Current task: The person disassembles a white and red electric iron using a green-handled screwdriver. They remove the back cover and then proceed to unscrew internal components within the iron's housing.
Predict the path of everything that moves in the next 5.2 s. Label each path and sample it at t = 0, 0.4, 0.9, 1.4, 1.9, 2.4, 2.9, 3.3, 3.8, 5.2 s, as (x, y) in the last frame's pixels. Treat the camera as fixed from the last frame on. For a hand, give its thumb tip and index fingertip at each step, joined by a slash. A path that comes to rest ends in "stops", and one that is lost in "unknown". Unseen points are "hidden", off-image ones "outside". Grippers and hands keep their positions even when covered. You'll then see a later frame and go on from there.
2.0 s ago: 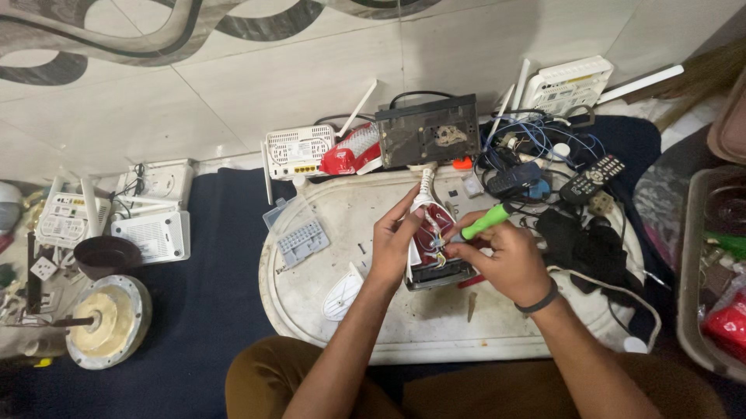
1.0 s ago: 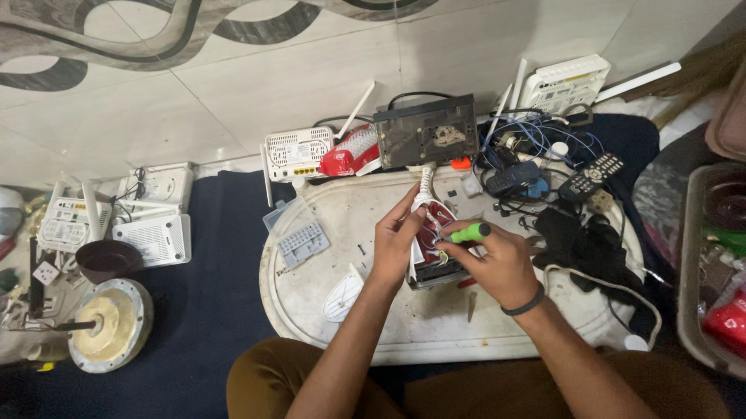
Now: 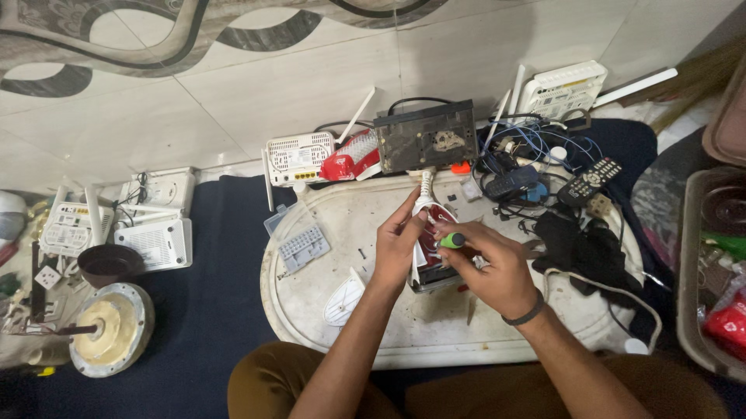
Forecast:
right hand: (441, 252)/(443, 228) (440, 259)/(444, 239) (444, 254)/(452, 239) (453, 248)/(453, 220) (450, 256)/(458, 218) (446, 257)/(456, 240) (448, 257)/(442, 237) (443, 262)/(451, 244) (450, 255)/(450, 223) (463, 255)/(463, 231)

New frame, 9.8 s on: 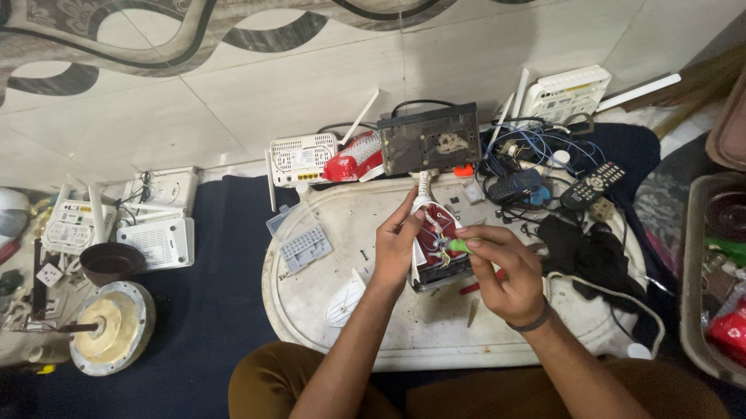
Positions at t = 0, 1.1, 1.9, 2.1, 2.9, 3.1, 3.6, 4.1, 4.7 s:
right hand: (468, 254)/(473, 242) (455, 266)/(476, 260) (468, 259)/(476, 245) (456, 262)/(471, 253) (468, 257)/(477, 244) (457, 266)/(477, 248) (461, 259)/(483, 250) stops

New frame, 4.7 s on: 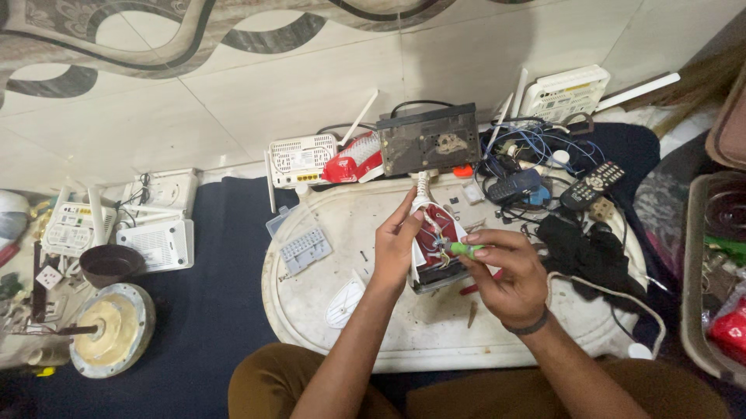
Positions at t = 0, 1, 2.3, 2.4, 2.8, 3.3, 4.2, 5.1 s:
white and red electric iron: (435, 241) (434, 241) (416, 234) stops
green-handled screwdriver: (460, 248) (464, 251) (435, 263) (433, 267) (430, 268) (430, 270) (425, 283) (431, 278)
left hand: (421, 214)/(417, 188) (420, 215)/(417, 188) (406, 223)/(397, 194) (407, 225)/(398, 195) (409, 227)/(401, 196) (410, 228)/(401, 196) (403, 230)/(396, 197) (408, 237)/(403, 202)
right hand: (462, 257)/(483, 251) (469, 259)/(491, 251) (436, 273)/(443, 259) (432, 280)/(435, 266) (431, 279)/(433, 264) (432, 280)/(432, 267) (429, 295)/(426, 284) (434, 288)/(429, 272)

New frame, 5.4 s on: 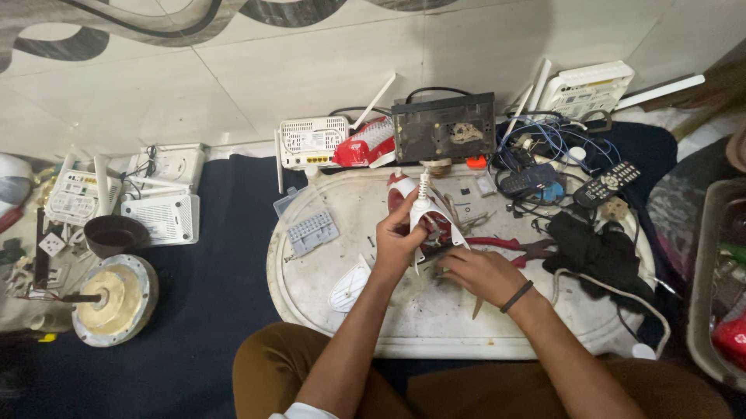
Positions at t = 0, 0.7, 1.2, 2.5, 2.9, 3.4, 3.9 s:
green-handled screwdriver: (442, 268) (442, 275) (440, 276) (434, 275) (469, 259) (477, 247) (479, 240)
left hand: (424, 227)/(419, 190) (430, 228)/(427, 192) (430, 229)/(428, 192) (400, 212)/(391, 179) (415, 208)/(407, 176) (430, 227)/(420, 173) (437, 232)/(421, 172)
right hand: (449, 277)/(442, 268) (457, 288)/(443, 281) (461, 296)/(433, 278) (444, 295)/(422, 263) (459, 268)/(444, 232) (467, 257)/(461, 229) (480, 249)/(478, 226)

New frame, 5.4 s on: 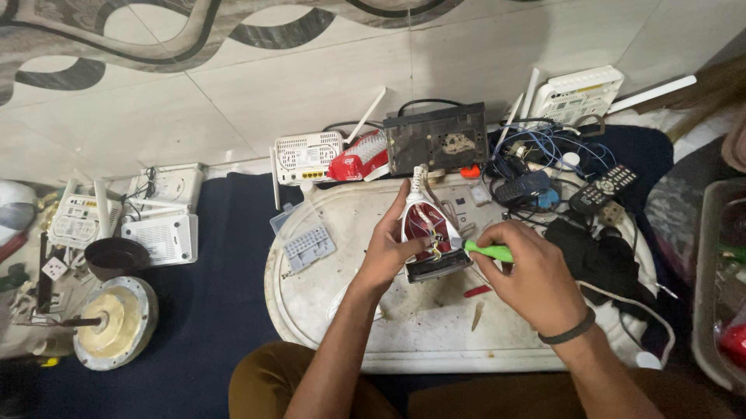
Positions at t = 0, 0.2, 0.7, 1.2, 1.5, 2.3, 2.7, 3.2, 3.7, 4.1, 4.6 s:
green-handled screwdriver: (481, 249) (482, 245) (477, 243) (476, 242) (477, 243) (474, 242) (471, 246) (465, 257) stops
right hand: (474, 255)/(484, 240) (474, 252)/(481, 233) (471, 251)/(479, 218) (470, 252)/(478, 222) (471, 251)/(478, 222) (469, 251)/(478, 223) (461, 255)/(474, 228) (456, 266)/(461, 246) (460, 266)/(451, 246) (454, 266)/(461, 247) (453, 272)/(460, 254)

